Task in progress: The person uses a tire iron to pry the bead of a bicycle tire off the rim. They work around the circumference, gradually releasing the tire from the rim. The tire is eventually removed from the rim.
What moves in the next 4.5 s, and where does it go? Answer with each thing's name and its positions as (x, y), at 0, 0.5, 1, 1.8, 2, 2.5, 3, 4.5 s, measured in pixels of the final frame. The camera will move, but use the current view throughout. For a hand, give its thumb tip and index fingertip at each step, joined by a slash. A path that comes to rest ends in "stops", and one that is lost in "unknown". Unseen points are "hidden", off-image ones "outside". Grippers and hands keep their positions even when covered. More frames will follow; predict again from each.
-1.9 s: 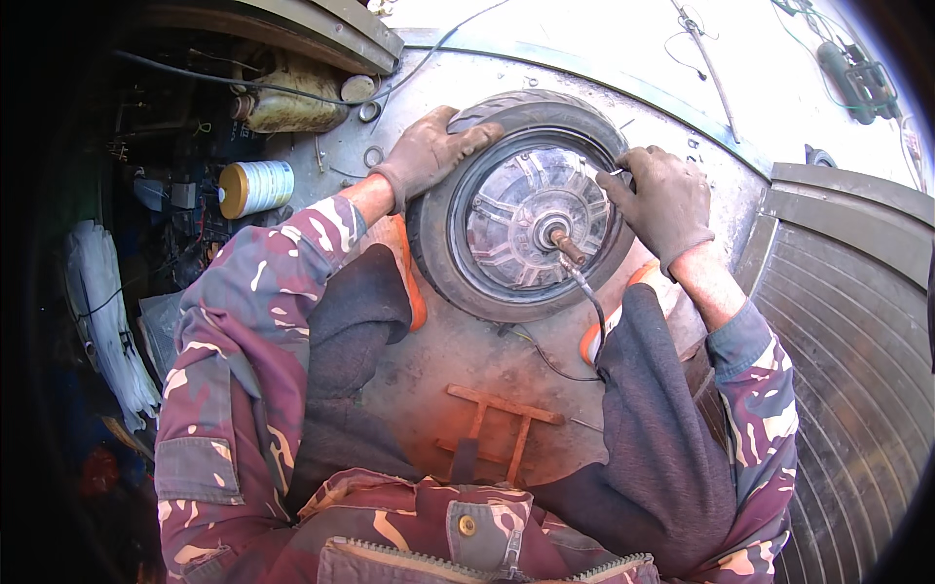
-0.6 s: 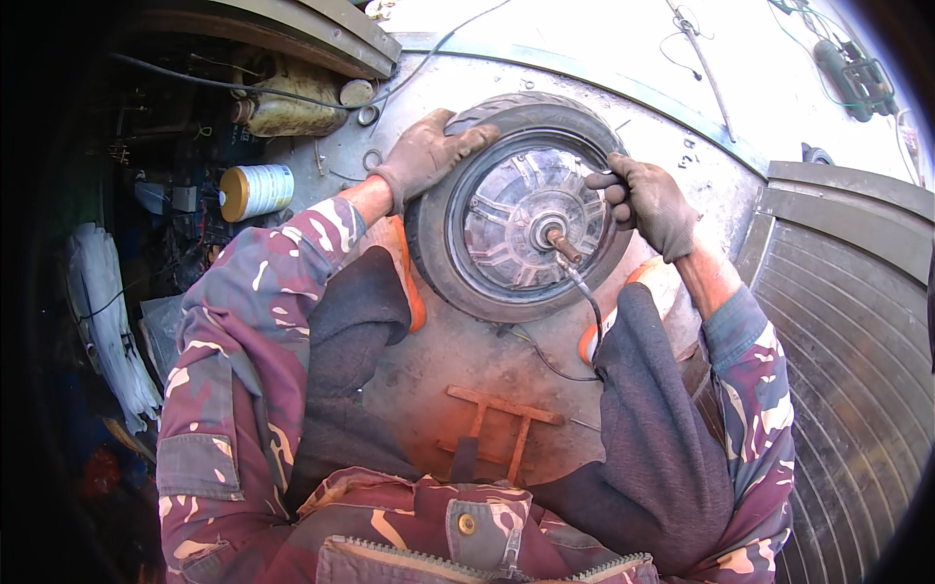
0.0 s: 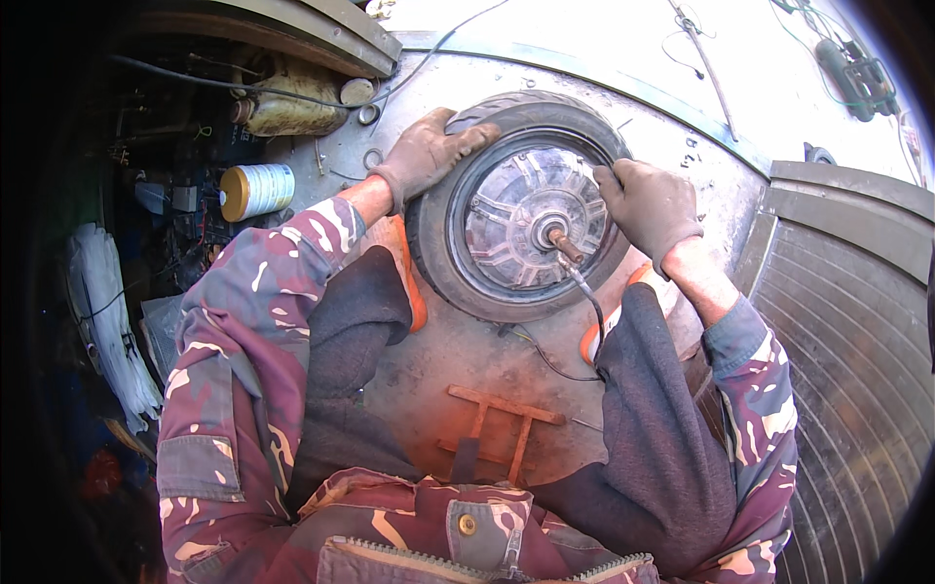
right hand: (597, 175)/(621, 187) (592, 178)/(606, 168) (593, 163)/(616, 178) (597, 177)/(627, 186) (595, 165)/(593, 194) (589, 185)/(605, 174) (611, 150)/(597, 182) (590, 175)/(614, 180)

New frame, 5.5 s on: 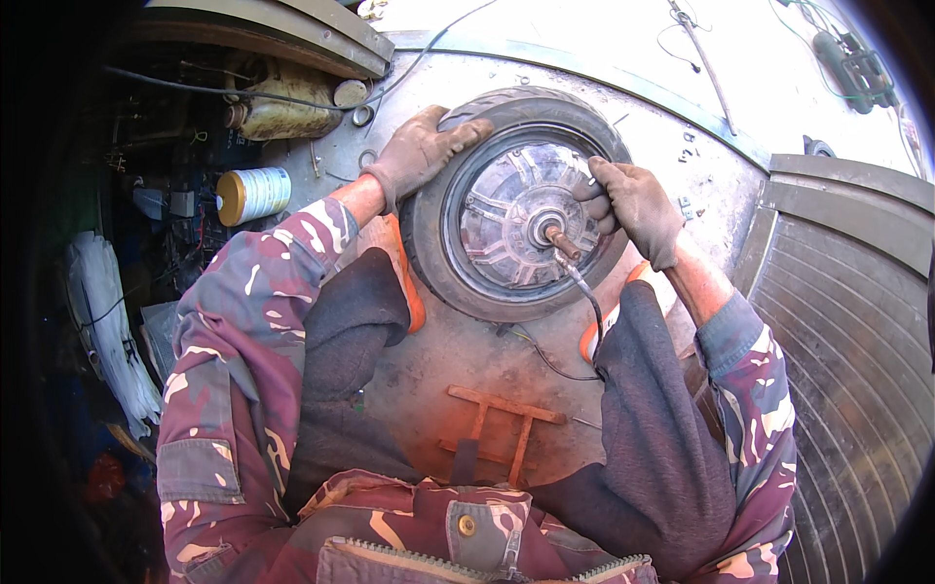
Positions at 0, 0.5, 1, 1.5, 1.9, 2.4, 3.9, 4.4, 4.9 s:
thin metal hand tool: hidden hidden hidden hidden (604, 163) (606, 158) (632, 183) (624, 204) (612, 167)
right hand: (594, 159)/(584, 195) (581, 177)/(605, 168) (589, 137)/(607, 163) (595, 138)/(600, 175) (604, 138)/(590, 173) (617, 142)/(590, 156) (649, 147)/(624, 165) (634, 177)/(621, 165) (600, 170)/(594, 157)

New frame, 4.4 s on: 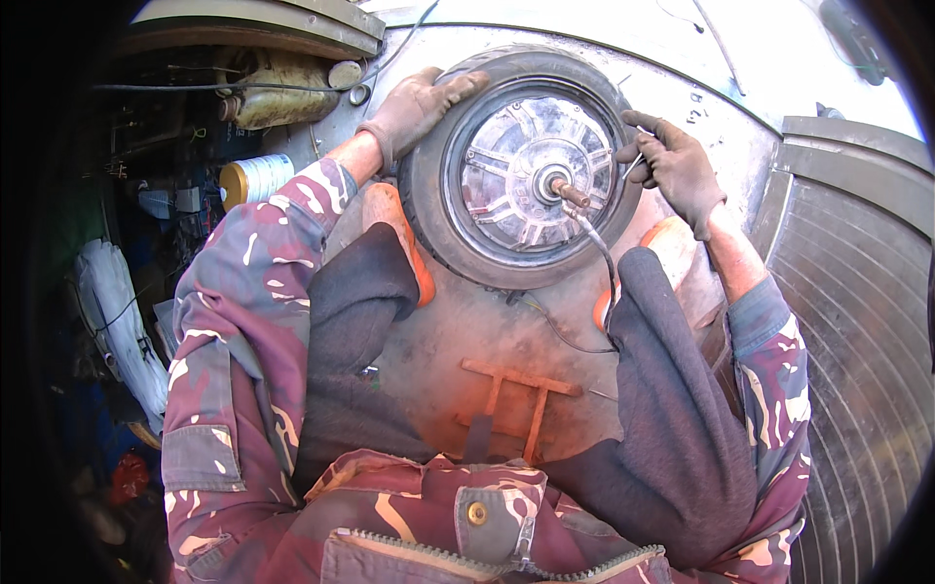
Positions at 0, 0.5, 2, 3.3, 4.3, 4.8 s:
thin metal hand tool: (633, 165) (617, 127) (588, 113) (581, 143) (589, 138) (572, 136)
right hand: (641, 135)/(627, 125) (605, 129)/(598, 117) (590, 116)/(587, 103) (587, 118)/(591, 117) (588, 115)/(596, 116) (578, 108)/(586, 116)

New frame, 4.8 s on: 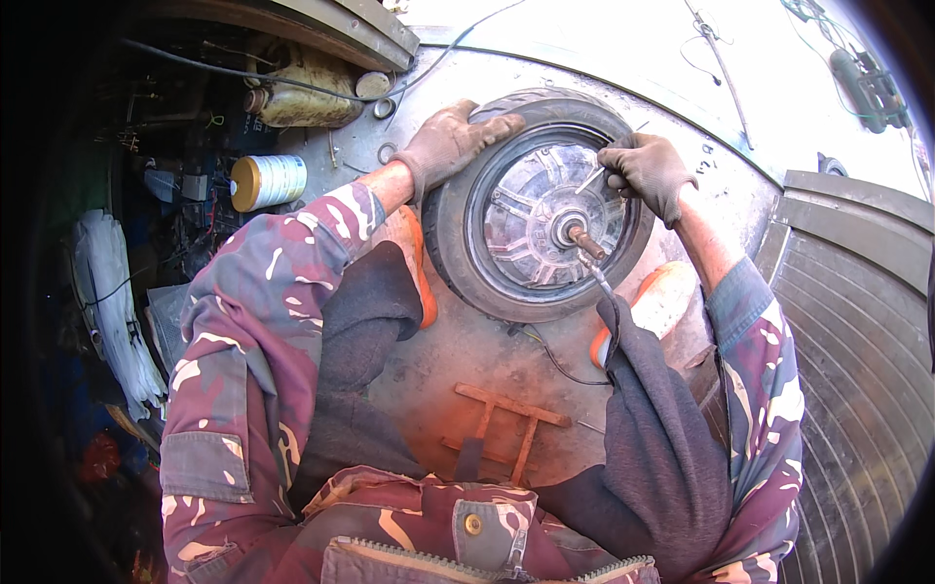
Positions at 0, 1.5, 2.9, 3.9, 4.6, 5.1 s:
thin metal hand tool: (590, 180) (588, 183) hidden (619, 167) (627, 171) (619, 172)
left hand: (480, 137)/(513, 120) (484, 133)/(508, 115) (482, 141)/(497, 129) (483, 144)/(488, 124) (483, 143)/(502, 128) (490, 137)/(504, 122)
right hand: (600, 153)/(606, 161) (597, 185)/(595, 161) (574, 138)/(588, 140) (640, 150)/(628, 164) (609, 171)/(636, 178) (608, 169)/(635, 187)

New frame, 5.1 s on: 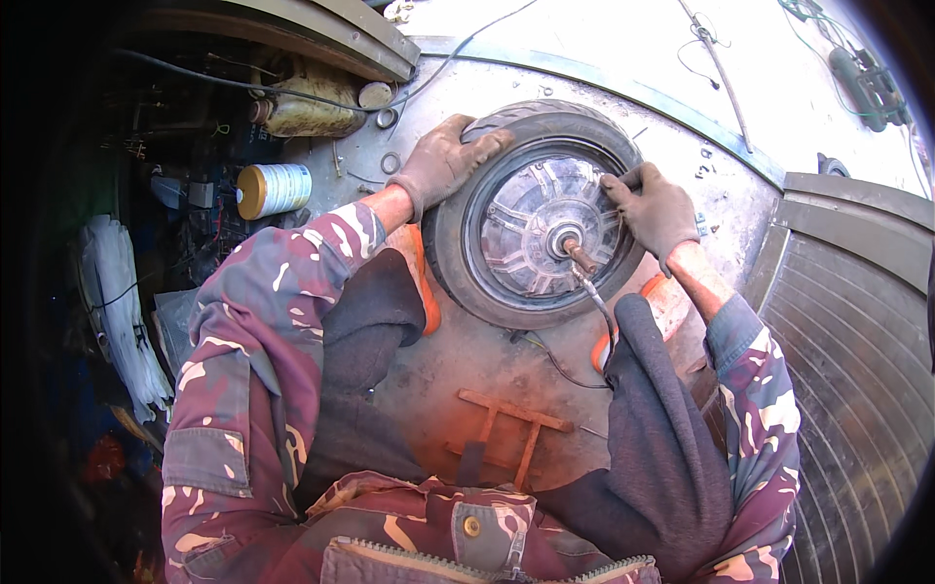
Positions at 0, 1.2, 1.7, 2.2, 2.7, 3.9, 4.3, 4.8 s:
thin metal hand tool: (617, 180) hidden (609, 172) (620, 203) (621, 203) (617, 205) stops
left hand: (489, 148)/(503, 132) (490, 139)/(507, 125) (490, 131)/(511, 115) (496, 127)/(514, 117) (489, 132)/(516, 118) (486, 132)/(515, 118) (494, 135)/(505, 119) (510, 122)/(492, 123)
right hand: (605, 177)/(633, 194) (604, 168)/(622, 186) (612, 166)/(615, 168) (635, 208)/(632, 202) (635, 207)/(632, 202) (639, 213)/(635, 211) stops

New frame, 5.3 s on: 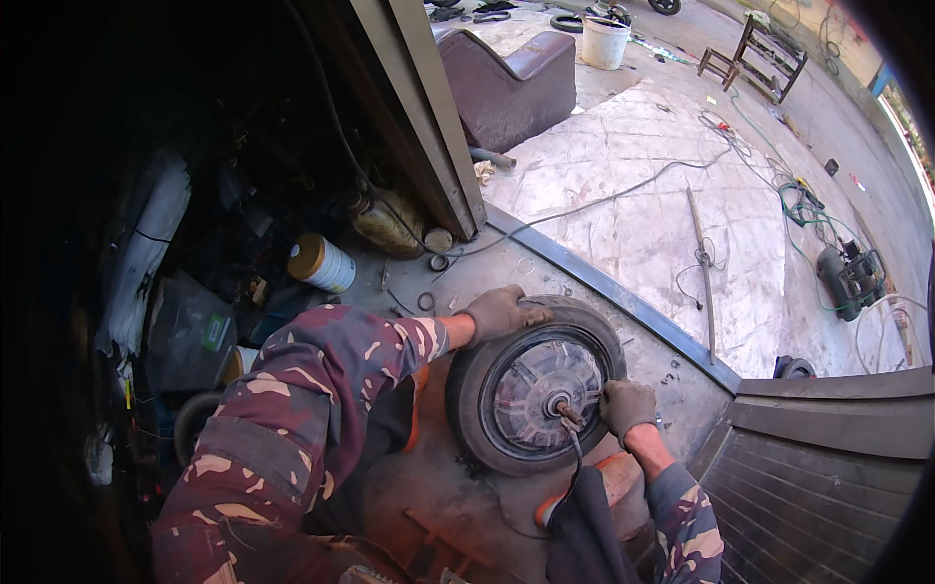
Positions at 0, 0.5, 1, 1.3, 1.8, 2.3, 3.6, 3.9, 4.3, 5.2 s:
thin metal hand tool: (595, 398) (594, 401) (600, 400) (606, 396) (604, 394) (601, 393) (623, 388) (604, 394) (603, 393) (597, 392)
left hand: (539, 314)/(515, 300) (543, 316)/(515, 303) (533, 311)/(526, 303) (529, 313)/(539, 310) (513, 310)/(540, 308) (513, 311)/(540, 308) (523, 314)/(542, 308) (519, 313)/(540, 306) (515, 313)/(544, 309) (512, 311)/(542, 306)

